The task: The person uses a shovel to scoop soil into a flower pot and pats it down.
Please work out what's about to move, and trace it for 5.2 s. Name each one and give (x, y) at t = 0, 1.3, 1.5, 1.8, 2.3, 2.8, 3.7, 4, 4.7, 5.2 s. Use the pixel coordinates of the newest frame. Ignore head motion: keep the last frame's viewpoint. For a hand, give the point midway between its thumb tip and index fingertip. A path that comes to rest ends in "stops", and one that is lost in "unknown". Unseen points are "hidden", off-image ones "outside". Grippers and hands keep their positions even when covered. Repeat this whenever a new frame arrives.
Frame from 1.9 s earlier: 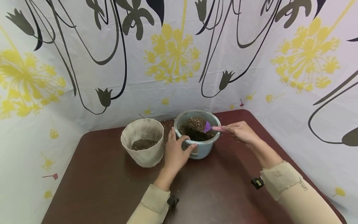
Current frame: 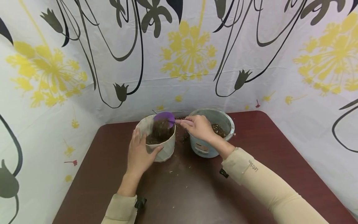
small purple shovel with pink handle: (173, 121) (220, 118) (215, 121) (223, 122) (219, 124) (217, 127) (213, 128) (215, 128) (229, 127) (229, 127)
left hand: (157, 140) (206, 131) (205, 132) (206, 136) stops
right hand: (185, 122) (232, 119) (225, 124) (231, 123) (225, 120) (226, 124) (222, 126) (225, 126) (240, 127) (240, 127)

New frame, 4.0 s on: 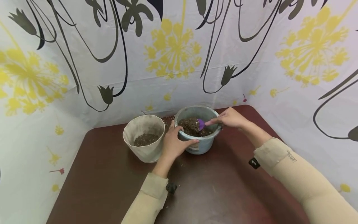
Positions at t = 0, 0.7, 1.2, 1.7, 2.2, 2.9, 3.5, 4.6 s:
small purple shovel with pink handle: (204, 124) (216, 123) (216, 123) (216, 123) (204, 114) (167, 119) (160, 121) (198, 126)
left hand: (194, 136) (194, 136) (194, 136) (193, 131) (172, 124) (141, 138) (141, 138) (192, 135)
right hand: (213, 122) (227, 122) (227, 123) (226, 121) (215, 112) (176, 117) (170, 122) (210, 125)

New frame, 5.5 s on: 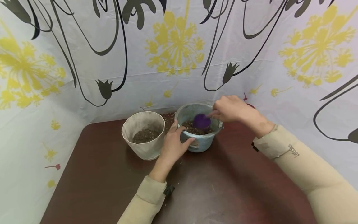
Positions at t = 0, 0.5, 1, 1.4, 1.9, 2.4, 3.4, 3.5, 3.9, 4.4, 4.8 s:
small purple shovel with pink handle: (208, 118) (210, 124) (206, 127) (203, 129) (205, 124) (212, 123) (212, 122) (212, 122) (212, 123) (212, 123) (209, 119)
left hand: (194, 133) (194, 134) (193, 134) (194, 135) (194, 135) (194, 135) (194, 136) (194, 136) (194, 136) (194, 135) (184, 126)

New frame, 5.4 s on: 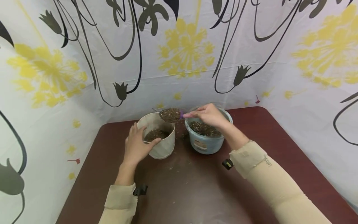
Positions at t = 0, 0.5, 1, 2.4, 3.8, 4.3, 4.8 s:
small purple shovel with pink handle: (183, 116) (170, 122) (198, 113) (217, 116) (213, 129) (212, 129) (218, 126)
left hand: (157, 132) (154, 135) (172, 127) (203, 135) stops
right hand: (192, 114) (180, 125) (210, 114) (224, 117) (220, 130) (220, 128) (230, 126)

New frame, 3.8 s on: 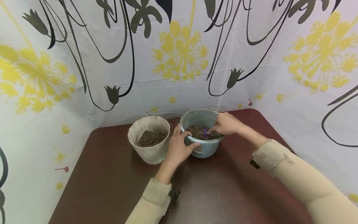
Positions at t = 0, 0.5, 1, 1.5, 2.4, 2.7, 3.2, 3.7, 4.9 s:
small purple shovel with pink handle: (208, 132) (207, 132) (213, 129) (216, 129) (216, 128) (215, 129) (211, 121) (193, 116) (167, 121)
left hand: (199, 139) (199, 139) (199, 140) (199, 139) (199, 139) (197, 135) (172, 130) (153, 133) (145, 136)
right hand: (215, 133) (215, 131) (225, 129) (227, 128) (228, 128) (227, 128) (221, 121) (204, 115) (175, 122)

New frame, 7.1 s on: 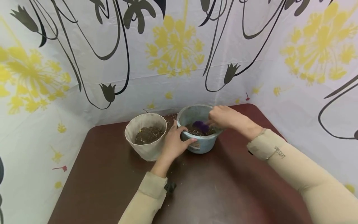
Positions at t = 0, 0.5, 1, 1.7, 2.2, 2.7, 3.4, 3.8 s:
small purple shovel with pink handle: (206, 125) (210, 127) (202, 129) (203, 128) (208, 124) (214, 124) stops
left hand: (195, 136) (195, 136) (195, 136) (195, 136) (196, 137) (196, 138) (195, 138) (190, 127)
right hand: (214, 126) (220, 124) (211, 129) (211, 125) (217, 123) (225, 123) stops

